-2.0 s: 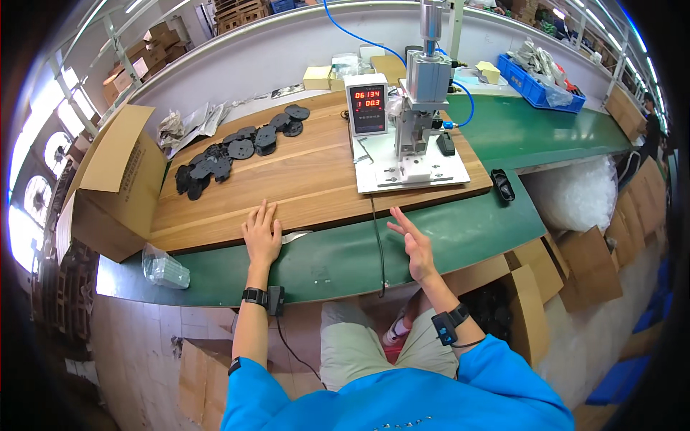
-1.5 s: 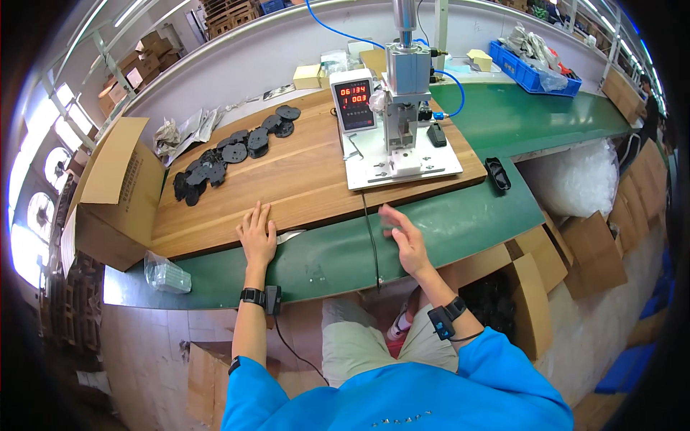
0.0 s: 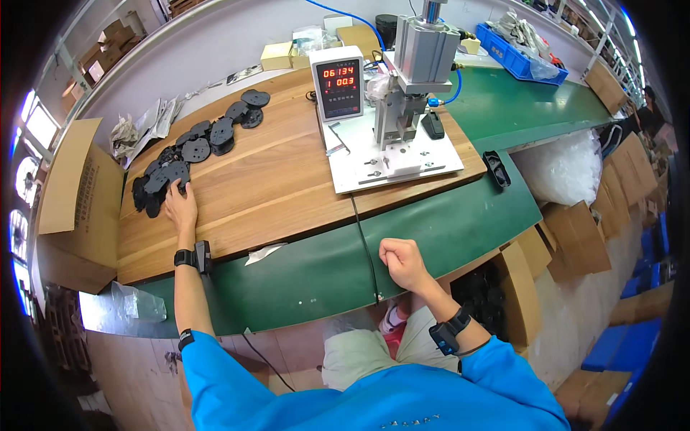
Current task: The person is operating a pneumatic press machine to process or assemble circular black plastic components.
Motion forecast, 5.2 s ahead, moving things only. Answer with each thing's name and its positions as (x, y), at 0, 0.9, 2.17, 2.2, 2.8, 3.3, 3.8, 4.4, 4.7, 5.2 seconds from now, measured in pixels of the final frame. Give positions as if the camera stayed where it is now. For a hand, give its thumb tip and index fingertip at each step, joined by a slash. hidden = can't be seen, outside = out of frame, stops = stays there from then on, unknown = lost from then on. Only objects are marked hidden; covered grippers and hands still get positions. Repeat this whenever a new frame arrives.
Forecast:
black oval plastic part: (181, 186) (228, 197) (237, 209) (237, 208) (238, 212) (239, 211) (250, 217) (325, 226) (315, 243) (316, 245)
left hand: (186, 185)/(177, 179) (225, 215)/(215, 179) (238, 230)/(225, 200) (237, 230)/(224, 200) (239, 231)/(221, 203) (241, 231)/(225, 204) (248, 239)/(245, 214) (291, 240)/(286, 212) (221, 168)/(216, 140) (230, 150)/(220, 141)
right hand: (388, 251)/(388, 256) (377, 243)/(374, 249) (377, 244)/(375, 250) (378, 244)/(375, 250) (387, 243)/(369, 214) (390, 247)/(383, 199) (379, 251)/(367, 211) (326, 255)/(312, 232) (325, 276)/(309, 259) (323, 278)/(307, 260)

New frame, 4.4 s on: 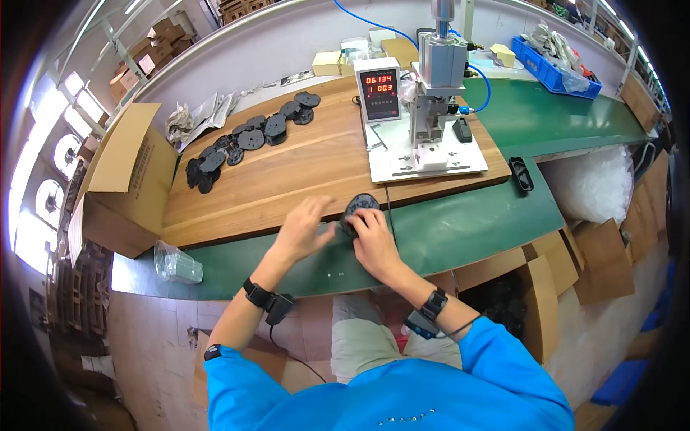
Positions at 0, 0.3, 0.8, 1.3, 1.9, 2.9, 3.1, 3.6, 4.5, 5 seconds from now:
black oval plastic part: (360, 212) (350, 228) (351, 229) (350, 226) (354, 242) (432, 155) (429, 155) stops
black oval plastic part: (275, 126) (275, 126) (278, 129) (298, 143) (318, 192) (311, 193) (310, 191) (307, 185) (312, 196) (302, 194)
left hand: (329, 222)/(327, 196) (273, 158)/(271, 133) (282, 144)/(273, 135) (294, 158)/(287, 156) (299, 195)/(306, 184) (319, 212)/(312, 188) (319, 212)/(311, 186) (315, 201)/(308, 180) (316, 213)/(313, 193) (305, 204)/(303, 189)
right hand: (358, 239)/(349, 216) (355, 258)/(343, 240) (353, 260)/(342, 241) (352, 256)/(341, 237) (361, 257)/(357, 237) (444, 173)/(431, 163) (439, 170)/(429, 164) (435, 161)/(426, 154) stops

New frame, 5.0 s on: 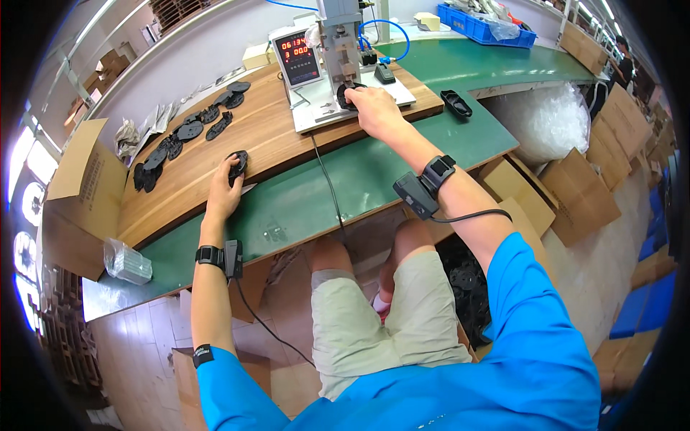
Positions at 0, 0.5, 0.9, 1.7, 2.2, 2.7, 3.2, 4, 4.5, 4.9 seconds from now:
black oval plastic part: (350, 96) (352, 95) (351, 96) (492, 296) hidden hidden hidden hidden hidden hidden
black oval plastic part: (237, 166) (239, 165) (248, 157) (357, 92) (357, 90) (358, 85) (353, 91) (354, 92) (452, 162) (479, 264)
black oval plastic part: (219, 126) (219, 126) (219, 126) (219, 126) (219, 126) (219, 126) (218, 129) (274, 152) (350, 94) (355, 94)
left hand: (242, 176)/(239, 161) (243, 176)/(238, 160) (246, 175)/(246, 153) (347, 126)/(369, 103) (349, 125)/(360, 101) (350, 126)/(357, 94) (236, 142)/(220, 128) (271, 174)/(276, 153) (346, 124)/(363, 103) (353, 120)/(368, 102)
right hand: (364, 106)/(351, 101) (361, 106)/(352, 100) (358, 110)/(350, 105) (493, 299)/(494, 290) (469, 243)/(468, 232) (366, 123)/(357, 101) (360, 115)/(353, 110) (362, 116)/(353, 108) (457, 182)/(457, 162) (480, 276)/(481, 268)

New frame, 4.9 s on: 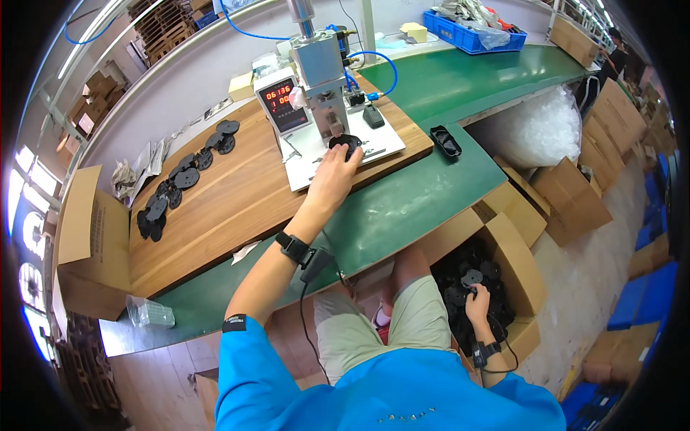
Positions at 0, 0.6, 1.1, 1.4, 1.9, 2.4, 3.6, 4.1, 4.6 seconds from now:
black oval plastic part: (345, 147) (343, 150) (348, 146) (342, 149) (350, 153) (352, 156) (344, 153) (344, 151) (334, 294)
pile of black plastic parts: (181, 180) (181, 180) (181, 180) (181, 180) (181, 180) (188, 178) (235, 160) (230, 167) (230, 167)
left hand: (344, 170)/(358, 151) (344, 179)/(353, 154) (348, 180)/(343, 151) (330, 188)/(332, 162) (173, 188)/(156, 183) (170, 185)/(159, 190) (224, 193)/(218, 170) (283, 245)/(281, 227) (327, 289)/(323, 277)
right hand: (471, 293)/(472, 286) (444, 249)/(442, 237) (355, 173)/(345, 151) (357, 175)/(344, 159) (363, 181)/(353, 164) (363, 186)/(353, 168) (355, 177)/(346, 165) (353, 170)/(346, 161) (360, 316)/(345, 311)

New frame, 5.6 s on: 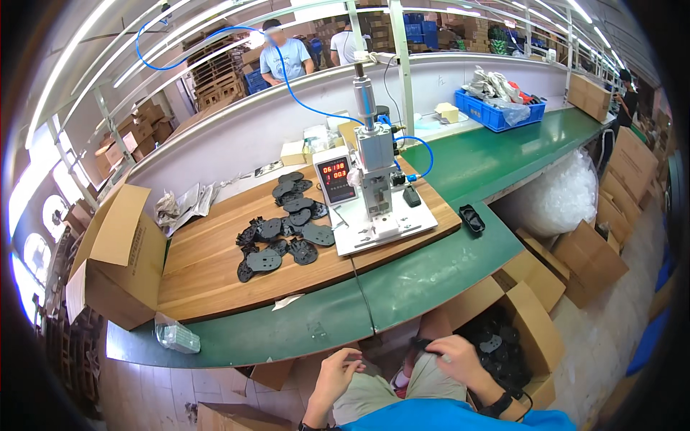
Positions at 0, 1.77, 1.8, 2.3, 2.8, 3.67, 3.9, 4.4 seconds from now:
black oval plastic part: (426, 346) (493, 335) (493, 335) (493, 335) (493, 335) hidden hidden hidden
black oval plastic part: (318, 234) (321, 234) (319, 236) (319, 255) (312, 259) (390, 264) (401, 232) (387, 224)
left hand: (359, 362)/(361, 355) (316, 242)/(313, 231) (317, 250)/(313, 237) (314, 261)/(298, 237) (315, 257)/(307, 238) (323, 288)/(314, 267) (314, 290)/(303, 269) (315, 293)/(305, 273)
right hand: (440, 358)/(433, 348) (392, 294)/(393, 291) (392, 294)/(393, 292) (392, 294)/(392, 292) (389, 294)/(391, 293) (402, 276)/(391, 263) (411, 246)/(401, 235) (398, 236)/(386, 228)

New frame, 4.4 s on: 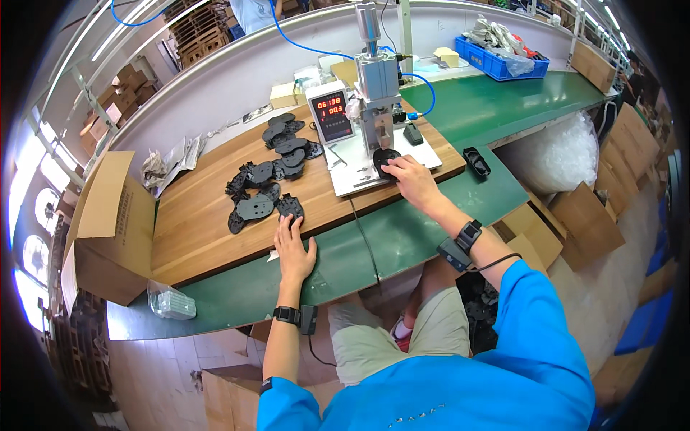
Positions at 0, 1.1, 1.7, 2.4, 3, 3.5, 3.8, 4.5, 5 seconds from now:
black oval plastic part: (387, 163) (383, 159) (384, 160) (386, 161) (384, 160) (386, 161) (384, 160) (484, 309) hidden
black oval plastic part: (289, 209) (302, 221) (304, 227) (304, 221) (296, 222) (295, 220) (306, 218) (391, 159) (387, 161)
left hand: (311, 240)/(299, 219) (301, 234)/(296, 220) (309, 238)/(301, 230) (305, 240)/(301, 224) (297, 240)/(294, 223) (298, 239)/(297, 220) (307, 234)/(307, 217) (387, 178)/(401, 162) (388, 177)/(391, 161)
right hand: (399, 176)/(385, 167) (396, 167)/(382, 159) (397, 170)/(386, 164) (397, 171)/(387, 166) (396, 171)/(387, 166) (397, 172)/(388, 166) (396, 171)/(385, 165) (493, 314)/(491, 302) (470, 304)/(470, 294)

